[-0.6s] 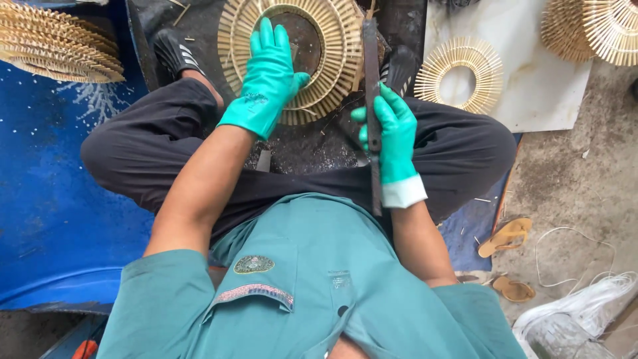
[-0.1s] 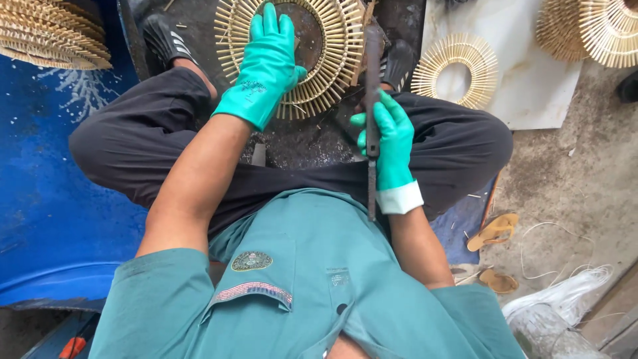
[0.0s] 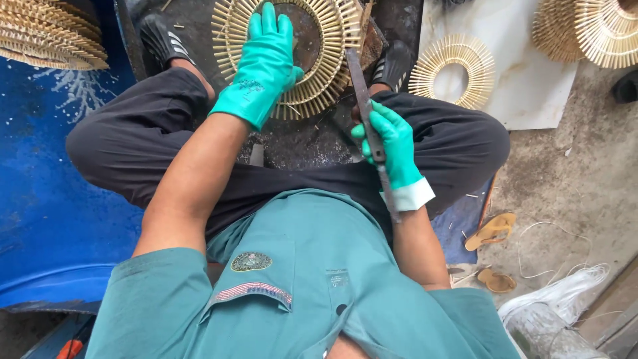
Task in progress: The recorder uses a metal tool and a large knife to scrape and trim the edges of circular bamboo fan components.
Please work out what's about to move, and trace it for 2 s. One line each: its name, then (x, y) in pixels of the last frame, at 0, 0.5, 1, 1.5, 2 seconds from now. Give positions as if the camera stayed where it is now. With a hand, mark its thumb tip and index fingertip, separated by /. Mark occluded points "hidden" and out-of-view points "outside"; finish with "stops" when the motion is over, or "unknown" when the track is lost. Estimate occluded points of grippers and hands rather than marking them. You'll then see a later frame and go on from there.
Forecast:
large dark metal knife: (372, 135) (376, 118) (372, 118) (375, 126) (369, 127)
left hand: (301, 75)/(280, 13) (293, 69)/(288, 19) (300, 75)/(285, 14) (296, 81)/(288, 19) (300, 79)/(296, 21)
right hand: (378, 114)/(370, 102) (382, 102)/(377, 88) (377, 103)/(373, 88) (383, 113)/(377, 101) (374, 109)/(366, 97)

